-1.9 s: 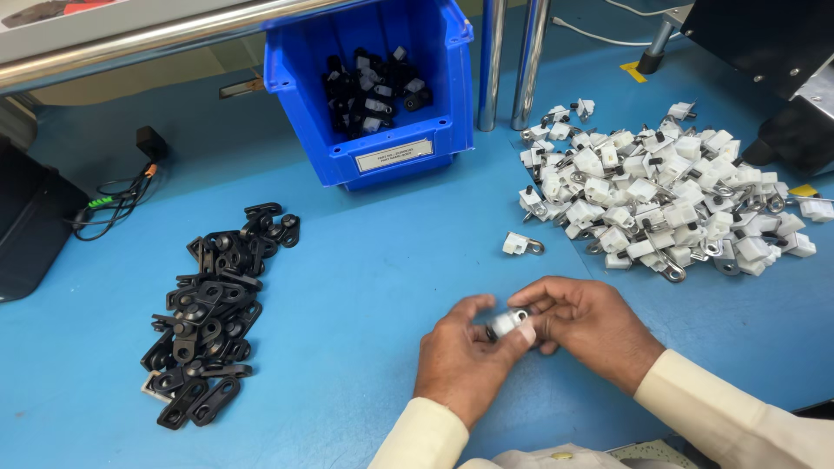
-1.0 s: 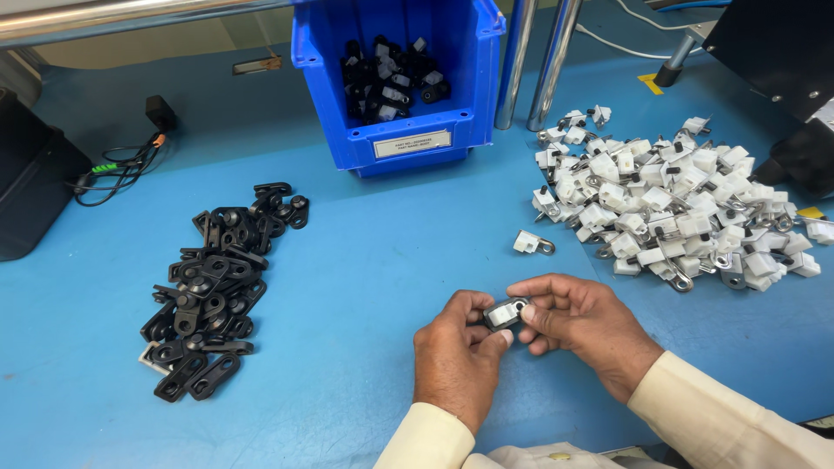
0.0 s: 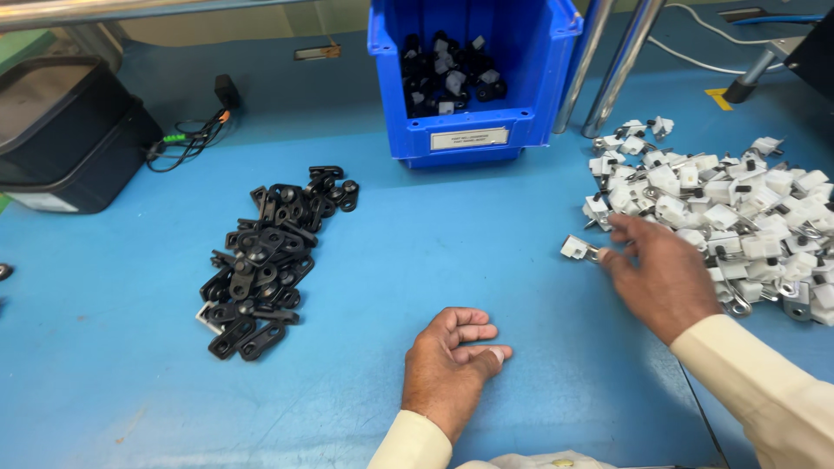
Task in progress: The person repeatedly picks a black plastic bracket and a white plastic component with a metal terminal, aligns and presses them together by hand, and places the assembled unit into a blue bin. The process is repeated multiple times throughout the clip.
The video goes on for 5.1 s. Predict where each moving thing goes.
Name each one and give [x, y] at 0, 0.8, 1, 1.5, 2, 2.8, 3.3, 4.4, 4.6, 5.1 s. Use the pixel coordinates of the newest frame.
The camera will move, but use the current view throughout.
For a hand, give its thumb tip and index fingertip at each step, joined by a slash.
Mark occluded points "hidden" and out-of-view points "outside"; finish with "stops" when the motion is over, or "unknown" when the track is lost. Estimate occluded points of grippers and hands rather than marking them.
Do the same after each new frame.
white plastic component with metal terminal: [577, 249] [566, 285] [580, 296] [577, 298] [572, 302] [550, 304] [541, 305] [535, 315] [533, 311] [529, 300]
black plastic bracket: hidden hidden hidden [465, 293] [492, 313] [536, 326] [523, 316] hidden hidden [516, 312]
left hand: [492, 356]/[484, 323] [307, 180]/[295, 170] [302, 185]/[296, 171] [472, 309]/[450, 275] [485, 313]/[476, 283] [526, 320]/[504, 317] [524, 321]/[498, 330] [506, 305]/[508, 325] [515, 298]/[511, 306] [553, 320]/[515, 340]
right hand: [602, 252]/[606, 222] [563, 297]/[560, 271] [575, 310]/[577, 282] [569, 308]/[581, 285] [562, 313]/[573, 286] [540, 312]/[550, 298] [534, 318]/[538, 293] [532, 330]/[522, 303] [524, 325]/[519, 300] [534, 314]/[521, 290]

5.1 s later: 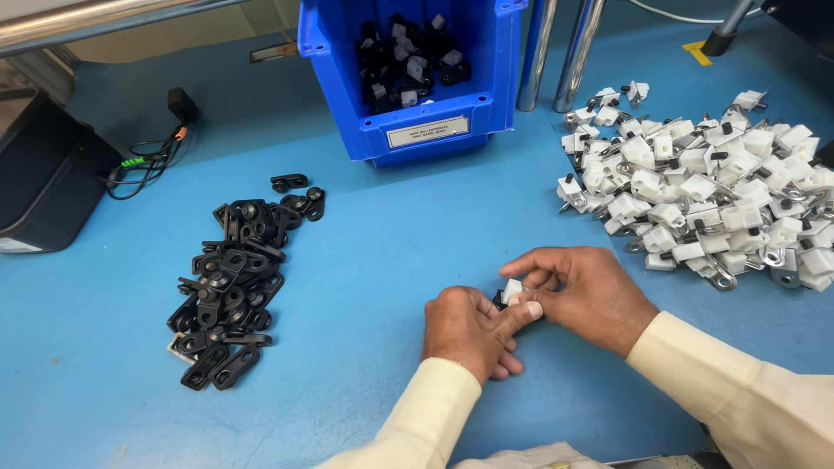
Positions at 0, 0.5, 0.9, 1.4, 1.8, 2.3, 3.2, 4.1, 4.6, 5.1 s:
white plastic component with metal terminal: [512, 290] [509, 289] [510, 291] [509, 288] [510, 288] [509, 286] [510, 302] [512, 314] [507, 313] [514, 308]
black plastic bracket: [502, 302] [515, 310] [514, 314] [517, 313] [514, 308] [513, 307] [513, 308] [517, 318] [511, 317] [519, 310]
left hand: [540, 308]/[504, 331] [524, 307]/[498, 323] [498, 300]/[501, 319] [510, 301]/[501, 317] [526, 299]/[510, 325] [506, 301]/[518, 319] [519, 314]/[505, 291] [520, 333]/[507, 300] [517, 326]/[505, 299] [523, 326]/[509, 291]
right hand: [522, 302]/[507, 278] [516, 287]/[503, 278] [506, 296]/[501, 281] [507, 289]/[507, 281] [506, 290]/[510, 293] [502, 287]/[511, 289] [518, 284]/[529, 311] [520, 295]/[523, 318] [538, 319]/[535, 312] [528, 308]/[528, 323]

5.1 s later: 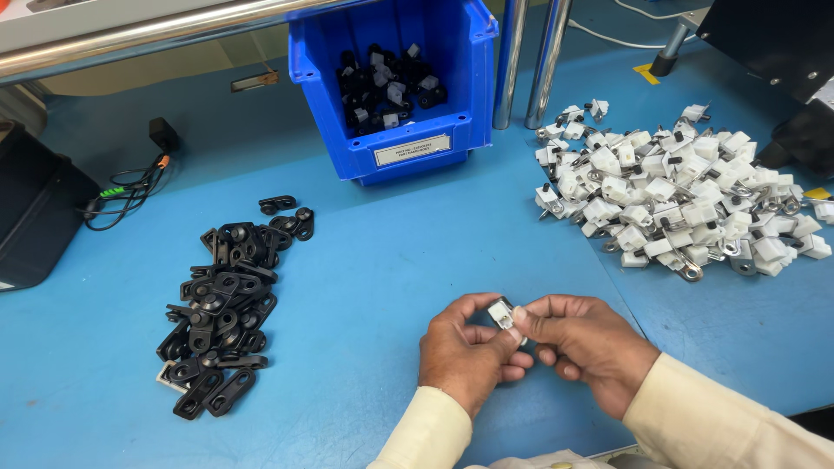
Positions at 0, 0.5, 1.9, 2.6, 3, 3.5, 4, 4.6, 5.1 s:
white plastic component with metal terminal: [503, 315] [506, 320] [502, 309] [511, 304] [525, 296] [522, 290] [516, 309] [521, 309] [526, 306]
black plastic bracket: [508, 317] [511, 322] [507, 309] [513, 307] [523, 298] [518, 290] [515, 305] [517, 308] [528, 311]
left hand: [513, 332]/[497, 300] [517, 333]/[500, 310] [516, 320]/[498, 302] [494, 293]/[513, 309] [522, 298]/[525, 304] [516, 299]/[519, 309] [524, 306]/[519, 304] [526, 309]/[518, 312] [517, 298]/[514, 310]
right hand: [517, 314]/[517, 329] [525, 296]/[522, 331] [531, 312]/[522, 325] [545, 284]/[539, 310] [542, 287]/[537, 309] [528, 294]/[530, 304] [537, 289]/[532, 305] [541, 296]/[530, 296] [539, 316]/[523, 288]

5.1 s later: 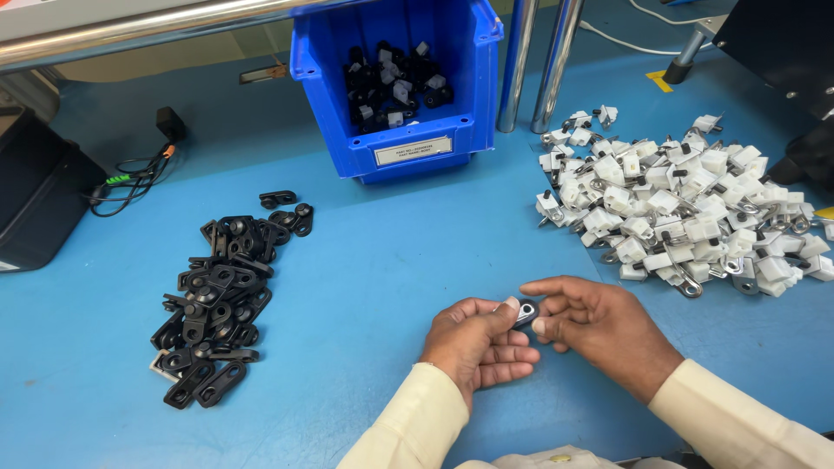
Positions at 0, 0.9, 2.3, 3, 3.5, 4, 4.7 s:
white plastic component with metal terminal: [523, 313] [489, 306] hidden hidden hidden hidden hidden
black plastic bracket: [524, 318] [484, 312] hidden hidden hidden hidden hidden
white plastic component with metal terminal: hidden hidden [509, 302] [556, 292] [536, 285] [511, 304] [507, 307]
black plastic bracket: hidden hidden hidden [460, 307] [508, 323] stops
left hand: [513, 304]/[510, 316] [482, 344]/[463, 319] [316, 220]/[290, 210] [451, 302]/[450, 283] [497, 316]/[496, 297] [491, 316]/[477, 304] [488, 321]/[477, 333]
right hand: [536, 323]/[521, 294] [506, 290]/[490, 282] [512, 313]/[506, 286] [556, 306]/[557, 272] [540, 299]/[542, 276] [507, 312]/[515, 292] [503, 315]/[510, 300]

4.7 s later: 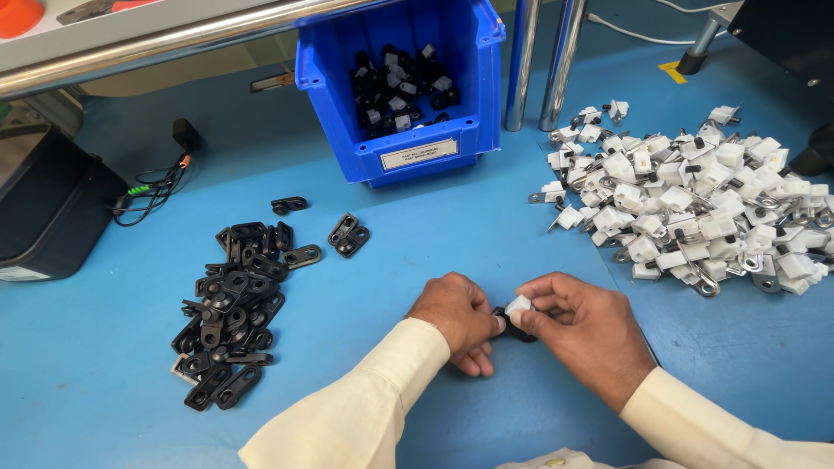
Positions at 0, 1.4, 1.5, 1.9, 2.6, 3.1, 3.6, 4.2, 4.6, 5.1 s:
white plastic component with metal terminal: [519, 307] [502, 304] [501, 303] [503, 296] [503, 309] [511, 301] [504, 314] [507, 308] [502, 311] [501, 320]
black plastic bracket: [513, 324] [495, 315] [494, 314] [505, 316] [502, 325] [509, 326] [499, 326] [496, 320] [495, 325] [491, 328]
left hand: [500, 321]/[488, 334] [523, 329]/[500, 343] [531, 322]/[506, 345] [517, 315]/[499, 342] [499, 329]/[482, 338] [498, 334]/[473, 337] [496, 331]/[477, 330] [502, 334]/[477, 329] [485, 319]/[485, 337] [480, 314]/[484, 334]
right hand: [515, 315]/[521, 300] [505, 309]/[494, 285] [507, 305]/[495, 288] [505, 298]/[498, 288] [504, 313]/[495, 293] [512, 309]/[503, 296] [503, 321]/[496, 293] [506, 313]/[502, 296] [505, 318]/[499, 293] [512, 325]/[492, 307]

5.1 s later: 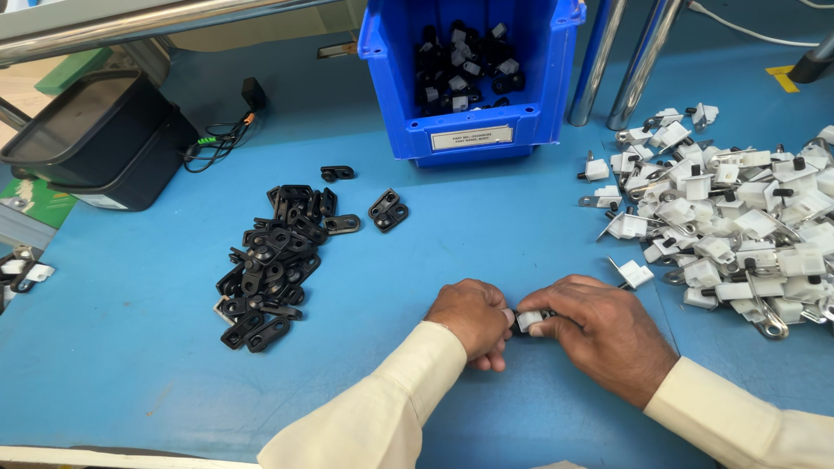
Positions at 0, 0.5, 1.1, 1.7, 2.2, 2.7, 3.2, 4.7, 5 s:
white plastic component with metal terminal: [529, 320] [525, 311] [524, 313] [525, 307] [528, 306] [525, 309] [524, 320] [525, 295] [527, 294]
left hand: [508, 310]/[509, 331] [514, 331]/[502, 335] [532, 316]/[506, 337] [529, 321]/[502, 337] [517, 326]/[498, 326] [506, 321]/[504, 326] [501, 313]/[504, 326] [509, 325]/[494, 325] [509, 313]/[504, 312]
right hand: [539, 328]/[522, 306] [530, 329]/[513, 290] [524, 321]/[519, 297] [523, 315]/[515, 293] [526, 313]/[523, 297] [521, 316]/[519, 292] [531, 329]/[511, 307] [529, 304]/[519, 289] [533, 306]/[526, 280]

